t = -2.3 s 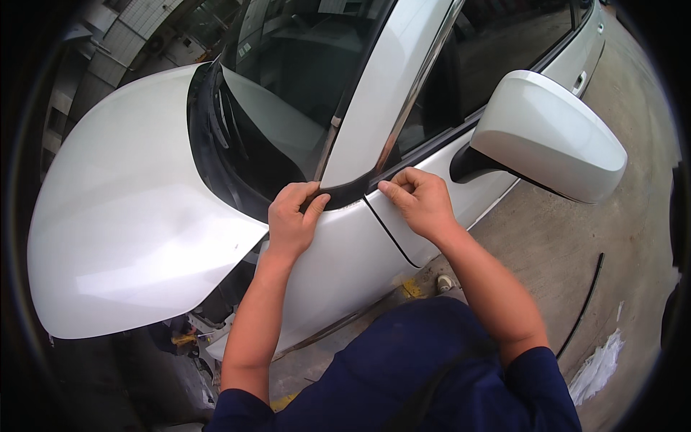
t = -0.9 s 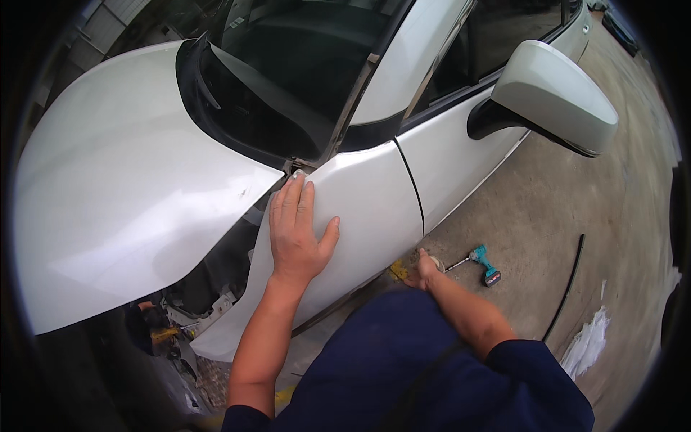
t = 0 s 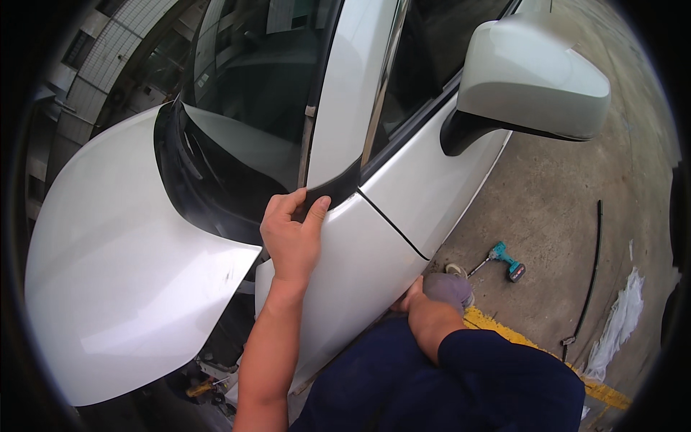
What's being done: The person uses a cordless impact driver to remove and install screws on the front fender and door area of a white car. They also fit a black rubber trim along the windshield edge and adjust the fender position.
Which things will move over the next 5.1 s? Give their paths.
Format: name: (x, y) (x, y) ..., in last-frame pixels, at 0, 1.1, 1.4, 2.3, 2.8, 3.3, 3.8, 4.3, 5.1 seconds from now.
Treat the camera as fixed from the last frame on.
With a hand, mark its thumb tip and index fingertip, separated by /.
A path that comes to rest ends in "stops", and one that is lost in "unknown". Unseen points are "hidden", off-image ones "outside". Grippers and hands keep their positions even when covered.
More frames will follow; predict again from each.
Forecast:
white front fender panel: (340, 275) (339, 280) (342, 281) (300, 299) (293, 319) (330, 309) stops
left hand: (326, 199)/(309, 191) (330, 208)/(320, 186) (330, 209)/(321, 187) (325, 276)/(293, 249) (335, 252)/(300, 228) (327, 192)/(307, 187) (320, 195)/(306, 188) (317, 206)/(302, 194) (314, 194)/(308, 192)
right hand: (416, 270)/(389, 272) (403, 275)/(383, 276) (401, 274)/(382, 276) (418, 225)/(425, 235) (367, 187)/(388, 196) (361, 155)/(364, 152) (355, 151)/(362, 155) (366, 150)/(364, 149) (365, 151)/(365, 152)

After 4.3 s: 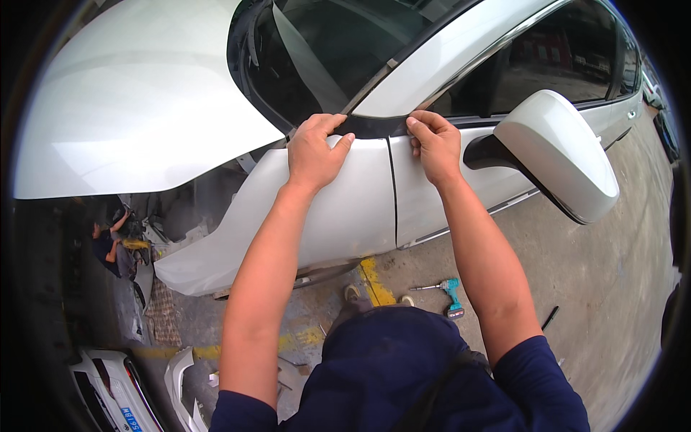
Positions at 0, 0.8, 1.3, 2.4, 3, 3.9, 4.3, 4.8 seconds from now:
white front fender panel: (313, 216) (313, 216) (313, 216) (313, 216) (301, 217) (265, 225) (259, 241) (235, 254)
short black rubber trim piece: (377, 126) (378, 128) (378, 129) (378, 129) (372, 126) (363, 130) stops
left hand: (347, 134)/(342, 119) (351, 124)/(347, 121) (352, 125)/(347, 121) (359, 130)/(351, 115) (322, 166)/(314, 142) (262, 226)/(239, 213) (249, 244)/(219, 235) (204, 254)/(184, 250)
right hand: (410, 119)/(408, 118) (409, 118)/(408, 120) (409, 117)/(409, 120) (405, 116)/(407, 125) (412, 122)/(411, 131) (341, 120)/(333, 105) (320, 179)/(313, 137) (326, 169)/(324, 127)

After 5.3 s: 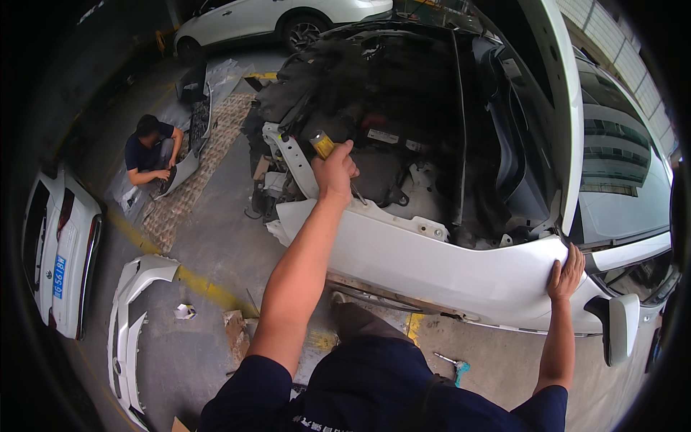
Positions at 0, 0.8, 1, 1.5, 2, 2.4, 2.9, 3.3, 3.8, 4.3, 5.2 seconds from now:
yellow-handled screwdriver: (325, 149) (393, 169) (419, 154) (392, 169) (403, 139) (368, 168) (356, 304) (305, 354) (251, 403) (200, 375) (196, 366)
white front fender panel: (437, 270) (334, 210) (334, 210) (370, 240) (377, 242) (385, 247) (381, 250) (383, 256) (380, 256) (380, 242) (388, 255)
left hand: (346, 141)/(343, 151) (382, 180)/(397, 172) (387, 161)/(405, 135) (349, 239)/(365, 211) (349, 240)/(361, 215) (346, 238)/(357, 213) (311, 230)/(319, 210) (298, 227)/(301, 224) (297, 209)/(304, 205) (287, 229)/(290, 226) (285, 239)/(294, 232)
right hand: (558, 260)/(574, 243) (353, 158)/(408, 138) (405, 144)/(415, 145) (359, 171)/(373, 173) (376, 148)/(383, 148) (387, 123)/(395, 123) (328, 283)/(341, 289) (293, 332)/(302, 343) (250, 392)/(252, 401) (199, 366)/(199, 373) (194, 354)/(195, 362)

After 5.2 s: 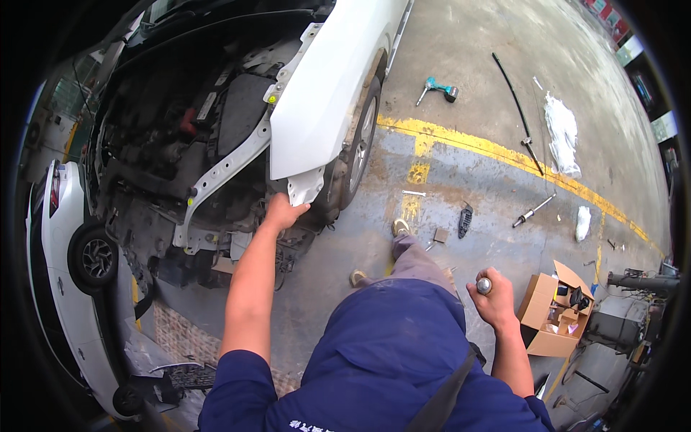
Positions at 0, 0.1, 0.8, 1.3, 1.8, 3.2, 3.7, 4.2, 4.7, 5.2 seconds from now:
yellow-handled screwdriver: (484, 286) (483, 289) (471, 294) (470, 288) (473, 300) (472, 302) (459, 298) (489, 244) (514, 234) (494, 209)
left hand: (307, 206)/(298, 199) (308, 206)/(300, 199) (311, 180)/(299, 180) (307, 176)/(298, 181) (306, 175)/(296, 178) (315, 255)/(307, 249) (317, 283)/(312, 281) (340, 201)/(320, 196) (362, 193)/(324, 190) (337, 174)/(333, 172)
right hand: (471, 288)/(481, 283) (470, 290)/(480, 285) (460, 298)/(469, 292) (458, 291)/(468, 284) (461, 303)/(471, 296) (464, 309)/(472, 302) (452, 303)/(457, 295) (480, 248)/(487, 242) (505, 243)/(511, 238) (486, 218)/(490, 212)

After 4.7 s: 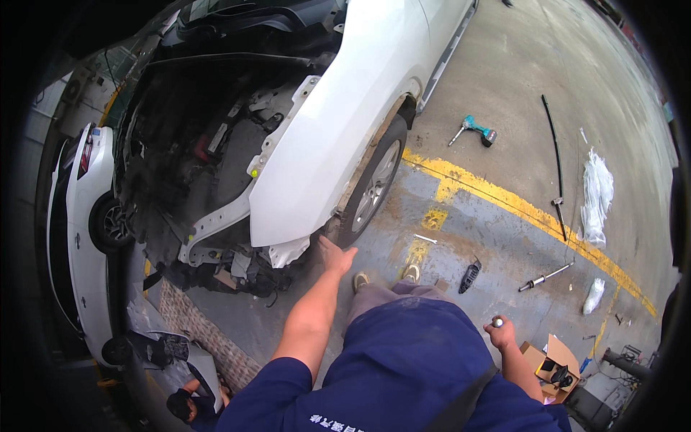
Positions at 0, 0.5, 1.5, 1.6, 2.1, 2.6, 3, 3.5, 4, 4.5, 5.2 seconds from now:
teal cordless impact driver: (475, 127) (475, 127) (475, 127) (475, 127) (475, 127) (475, 127) (475, 127) (475, 127) (475, 127) (486, 120) (551, 138)
yellow-handled screwdriver: (498, 322) (484, 293) (481, 314) (484, 314) (487, 316) (543, 240) (565, 121) (545, 112) (480, 170) hidden hidden
left hand: (354, 250)/(319, 237) (327, 233)/(326, 228) (328, 230)/(329, 231) (336, 227)/(337, 228) (354, 301)/(346, 301) (441, 189)/(437, 192) (522, 135)/(521, 145) (519, 134)/(527, 134) (465, 176)/(469, 175) (471, 151)/(471, 158) (568, 206)/(561, 204)
right hand: (485, 328)/(493, 323) (473, 300)/(481, 293) (467, 319)/(473, 316) (469, 319)/(476, 315) (472, 322)/(478, 319) (528, 250)/(532, 251) (554, 140)/(554, 137) (556, 123)/(545, 116) (489, 134)/(490, 128) (494, 130)/(494, 127) (562, 154)/(553, 155)

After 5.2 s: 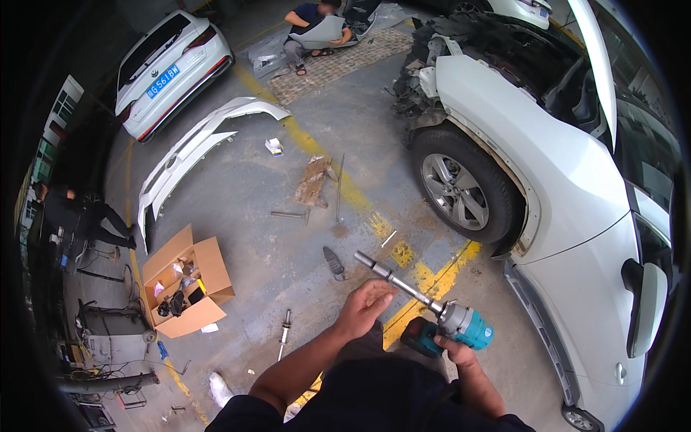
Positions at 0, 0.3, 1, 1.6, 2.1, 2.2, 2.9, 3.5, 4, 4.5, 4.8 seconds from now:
teal cordless impact driver: (459, 327) (478, 260) (423, 129) (398, 142) (379, 160) (375, 159) (404, 160) stops
left hand: (383, 293)/(388, 291) (323, 329)/(307, 332) (289, 162)/(292, 174) (396, 86)/(400, 97) (419, 115)/(415, 122) (417, 113)/(415, 121) (456, 119)/(466, 118) (458, 121)/(463, 125) stops
right hand: (436, 339)/(440, 322) (442, 270)/(447, 250) (400, 135)/(407, 129) (390, 147)/(396, 150) (375, 158)/(387, 164) (371, 156)/(382, 161) (400, 151)/(409, 157) stops

